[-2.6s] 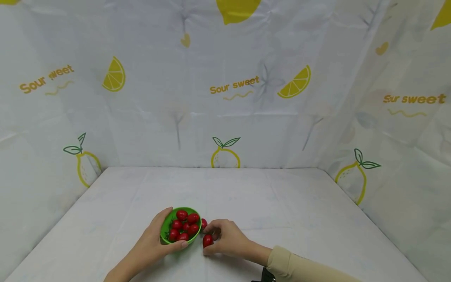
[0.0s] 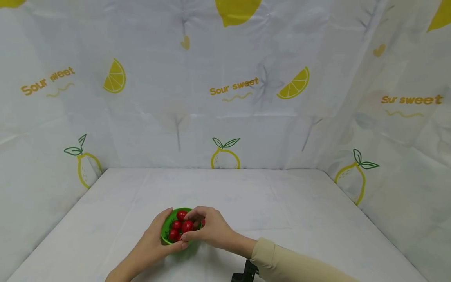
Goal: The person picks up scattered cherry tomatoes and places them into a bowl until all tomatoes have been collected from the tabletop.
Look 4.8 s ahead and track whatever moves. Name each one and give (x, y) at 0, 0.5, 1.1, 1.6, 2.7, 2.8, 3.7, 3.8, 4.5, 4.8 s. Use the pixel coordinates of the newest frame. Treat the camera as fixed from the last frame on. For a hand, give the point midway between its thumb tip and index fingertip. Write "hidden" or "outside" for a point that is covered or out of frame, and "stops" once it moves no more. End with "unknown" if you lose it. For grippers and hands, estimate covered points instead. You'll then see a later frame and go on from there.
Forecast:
right hand: (188, 230) (188, 229) (197, 219) (211, 211) (208, 227) (208, 228) (206, 229) (206, 229) (210, 228) (213, 226)

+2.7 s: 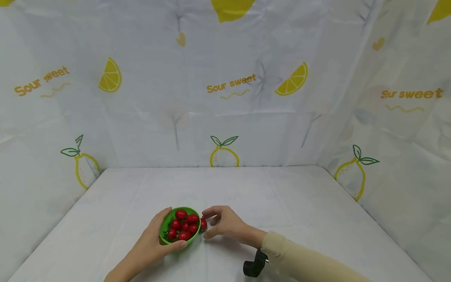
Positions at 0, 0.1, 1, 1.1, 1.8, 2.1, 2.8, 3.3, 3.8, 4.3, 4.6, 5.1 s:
red cherry tomato: (203, 224) (203, 224) (204, 225) (204, 225) (207, 225) (209, 223) (211, 218) (209, 206) (200, 207) (192, 212) (190, 217) (188, 218)
right hand: (207, 226) (207, 227) (205, 229) (205, 229) (209, 227) (212, 225) (214, 220) (211, 208) (203, 209) (194, 214) (192, 219) (190, 221)

